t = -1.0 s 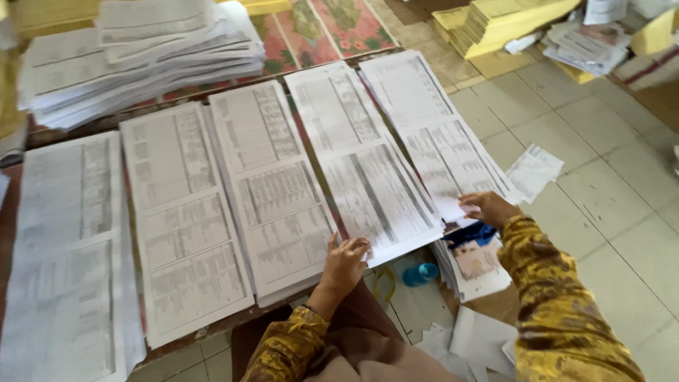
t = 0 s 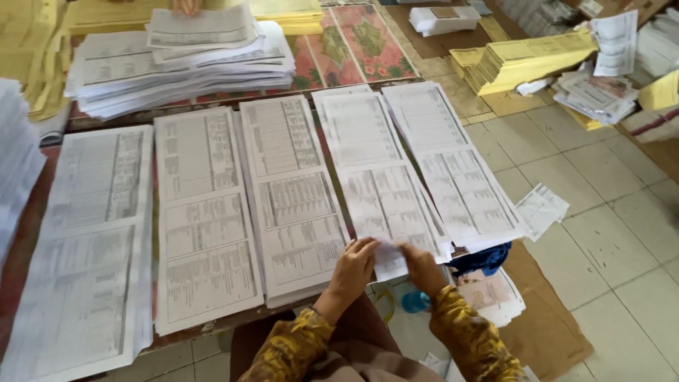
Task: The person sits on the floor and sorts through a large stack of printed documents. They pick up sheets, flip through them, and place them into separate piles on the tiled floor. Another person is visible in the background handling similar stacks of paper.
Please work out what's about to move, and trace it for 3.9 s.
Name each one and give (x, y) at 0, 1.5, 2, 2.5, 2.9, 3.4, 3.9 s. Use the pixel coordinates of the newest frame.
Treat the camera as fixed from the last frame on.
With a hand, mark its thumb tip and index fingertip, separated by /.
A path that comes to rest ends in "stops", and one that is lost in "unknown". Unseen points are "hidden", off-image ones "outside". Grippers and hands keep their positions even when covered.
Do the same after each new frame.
collated set of printed sheets: (378, 172) (226, 219) (234, 215) (271, 184) (239, 135) (276, 195) (251, 229)
single printed form sheet: (85, 246) (85, 246) (89, 246) (106, 241) (218, 222) (224, 253) (197, 249)
left hand: (377, 255)/(381, 243) (198, 329)/(202, 326) (147, 361)/(111, 332) (130, 328)/(134, 298) (263, 308)/(277, 272) (241, 347)/(227, 333) (233, 341)/(238, 325)
right hand: (407, 252)/(396, 241) (209, 327)/(207, 313) (279, 226)/(286, 237) (333, 190)/(339, 173) (308, 190)/(292, 167) (290, 288)/(259, 281) (249, 348)/(227, 342)

